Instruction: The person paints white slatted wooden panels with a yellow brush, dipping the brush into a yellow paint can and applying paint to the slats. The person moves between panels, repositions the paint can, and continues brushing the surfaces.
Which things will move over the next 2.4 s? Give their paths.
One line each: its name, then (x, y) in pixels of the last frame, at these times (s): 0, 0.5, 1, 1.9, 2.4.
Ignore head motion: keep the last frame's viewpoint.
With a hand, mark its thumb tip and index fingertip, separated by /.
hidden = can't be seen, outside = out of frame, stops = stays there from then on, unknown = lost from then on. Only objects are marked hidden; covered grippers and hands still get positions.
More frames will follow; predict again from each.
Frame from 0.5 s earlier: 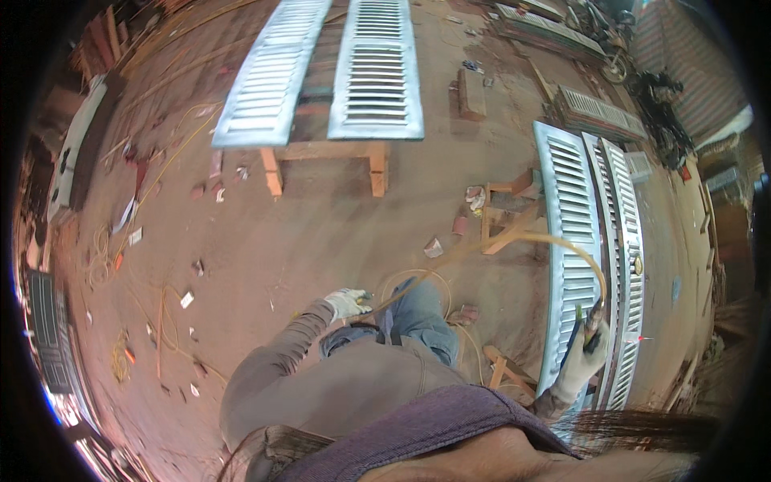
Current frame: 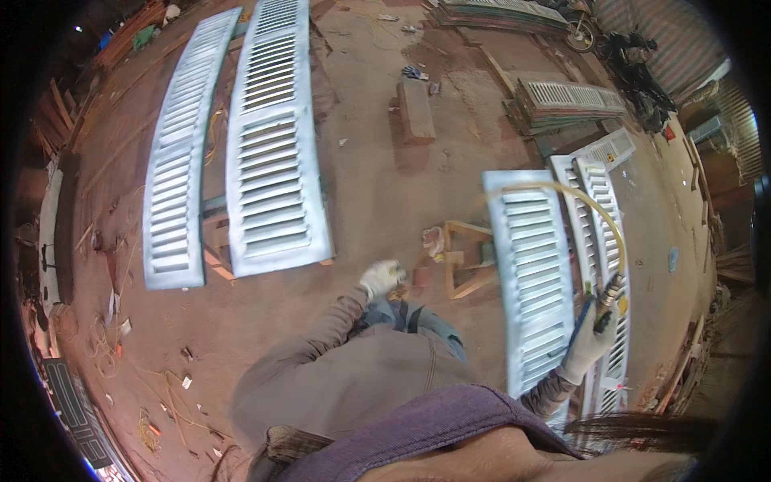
green air blow gun: (605, 306) (575, 143) (579, 85) (515, 10) (486, 6)
yellow air hose: (530, 186) (451, 138) (489, 59) (481, 22) (488, 18)
left hand: (405, 274)/(400, 268) (387, 81)/(383, 82) (424, 29)/(421, 28) (431, 23)/(427, 24) (451, 7)/(449, 8)
right hand: (593, 303)/(601, 296) (566, 155)/(572, 147) (582, 92)/(584, 90) (515, 9)/(511, 10) (485, 5)/(485, 6)

